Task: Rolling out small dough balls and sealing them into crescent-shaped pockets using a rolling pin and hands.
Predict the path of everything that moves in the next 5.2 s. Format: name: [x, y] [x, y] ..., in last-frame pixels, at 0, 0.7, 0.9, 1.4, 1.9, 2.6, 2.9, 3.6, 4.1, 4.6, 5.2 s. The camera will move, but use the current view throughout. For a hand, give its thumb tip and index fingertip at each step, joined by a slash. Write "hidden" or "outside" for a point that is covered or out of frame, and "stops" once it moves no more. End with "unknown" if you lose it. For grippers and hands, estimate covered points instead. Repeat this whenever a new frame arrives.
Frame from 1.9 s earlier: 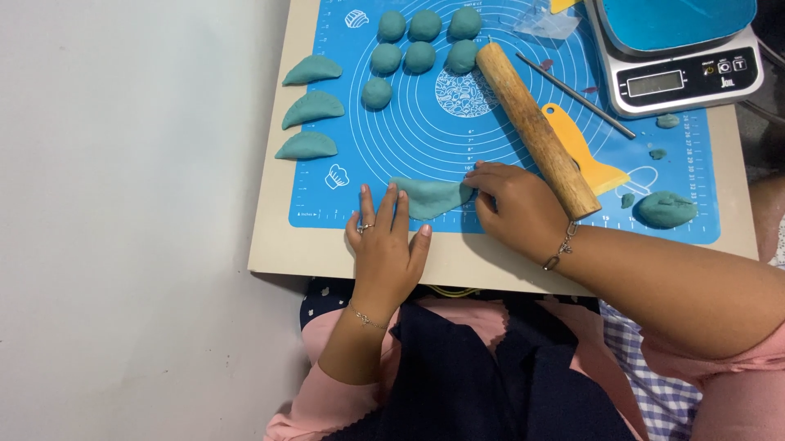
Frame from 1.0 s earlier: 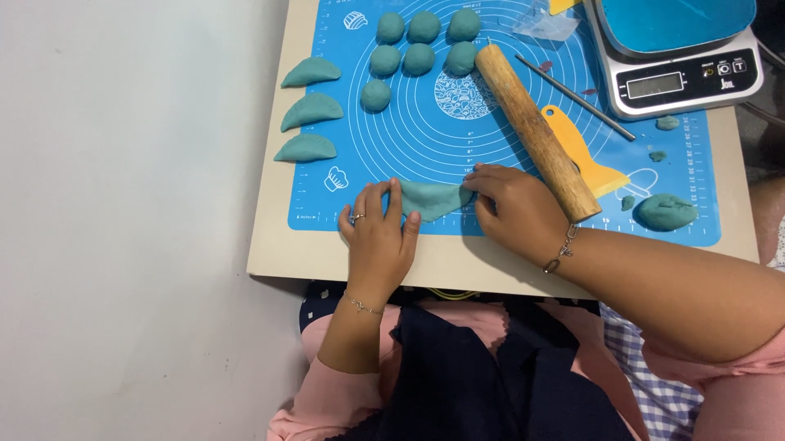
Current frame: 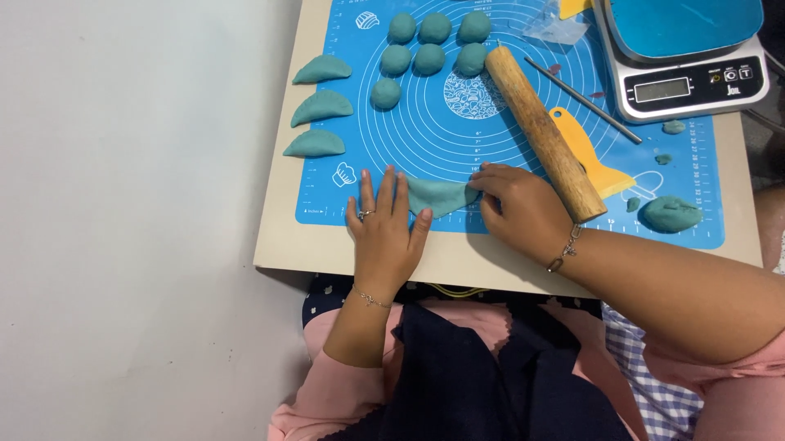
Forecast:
left hand: [431, 208]/[403, 177] [433, 215]/[397, 181] [439, 214]/[406, 186] [452, 225]/[409, 189] [465, 241]/[416, 199] [467, 246]/[426, 208] [475, 245]/[432, 207] [482, 245]/[447, 206] [490, 236]/[455, 201] [481, 236]/[463, 199] [481, 249]/[466, 209]
right hand: [489, 193]/[475, 185] [487, 194]/[474, 186] [488, 192]/[475, 184] [488, 194]/[475, 185] [488, 191]/[475, 185] [487, 193]/[474, 187] [487, 194]/[474, 187] [485, 192]/[473, 185] [486, 194]/[474, 187] [485, 194]/[471, 187] [491, 220]/[479, 202]

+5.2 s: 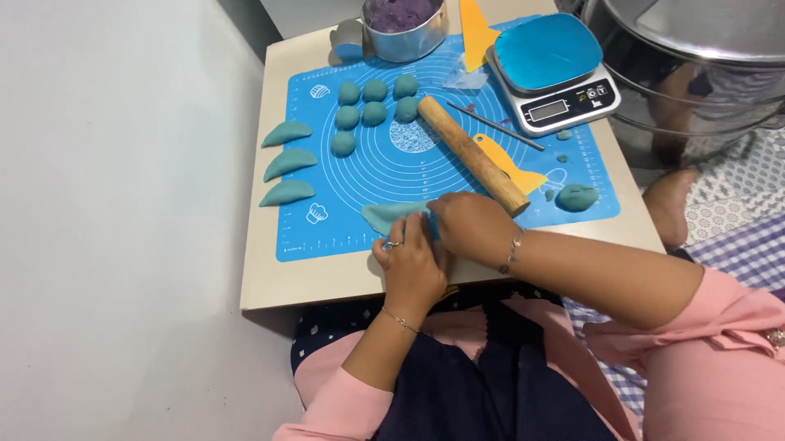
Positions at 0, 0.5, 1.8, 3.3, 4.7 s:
left hand: [442, 245]/[423, 213] [450, 246]/[429, 215] [429, 237]/[413, 216] [374, 212]/[375, 199] [379, 220]/[383, 207]
right hand: [444, 218]/[433, 207] [456, 248]/[457, 219] [436, 222]/[417, 205] [425, 208]/[422, 205] [425, 247]/[407, 235]

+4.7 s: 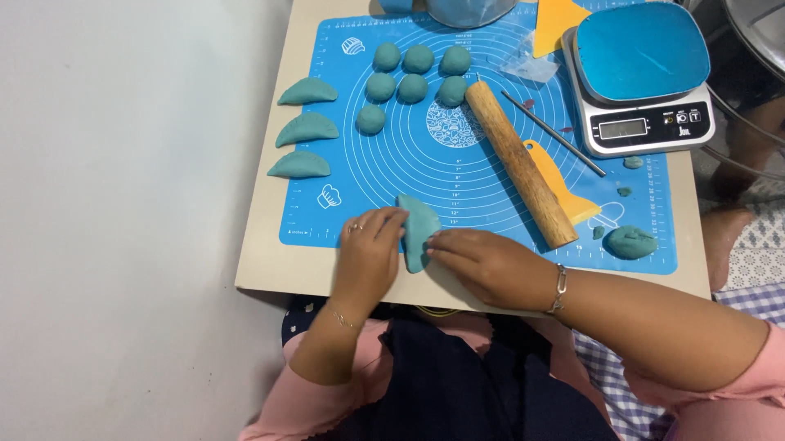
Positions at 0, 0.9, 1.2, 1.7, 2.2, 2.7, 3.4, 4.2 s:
folded teal dough crescent: [418, 230] [421, 231] [422, 228] [420, 232] [425, 237] [424, 230] [450, 207] [476, 216]
left hand: [402, 228]/[408, 213] [404, 241]/[422, 215] [403, 240]/[421, 213] [405, 238]/[405, 214] [422, 249]/[414, 214] [429, 247]/[401, 223] [442, 217]/[440, 192] [468, 225]/[470, 201]
right hand: [449, 269]/[431, 253] [433, 280]/[414, 260] [432, 281]/[412, 257] [448, 264]/[429, 247] [456, 254]/[436, 240] [458, 254]/[442, 237] [500, 290]/[501, 276] [520, 307]/[525, 286]

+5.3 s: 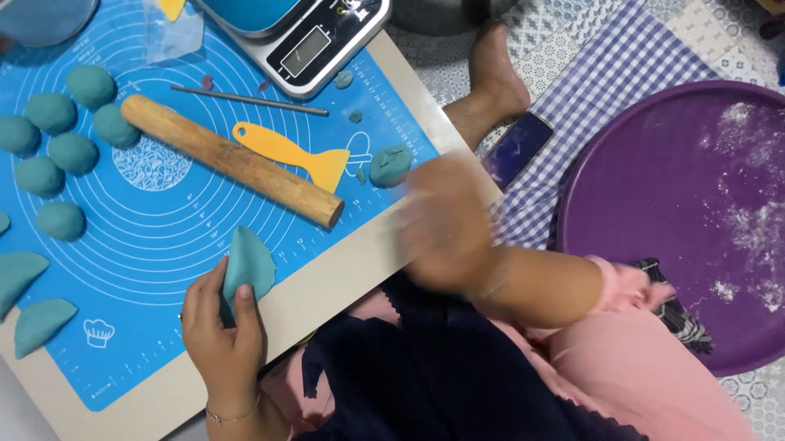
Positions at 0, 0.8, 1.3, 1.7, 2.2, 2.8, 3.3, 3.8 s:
folded teal dough crescent: [248, 269] [253, 255] [254, 257] [259, 252] [254, 260] [245, 281] [240, 286] [238, 292]
left hand: [244, 286]/[226, 262] [253, 277]/[233, 257] [253, 279]/[240, 257] [251, 272]/[238, 252] [257, 289]/[239, 285] [275, 317]/[253, 297] [286, 320]/[251, 299] [287, 325]/[249, 308]
right hand: [412, 209]/[411, 192] [284, 292]/[264, 263] [282, 299]/[264, 261] [295, 307]/[270, 278] [290, 308]/[270, 269] [285, 331]/[264, 290] [283, 330]/[251, 300] [282, 329]/[250, 302]

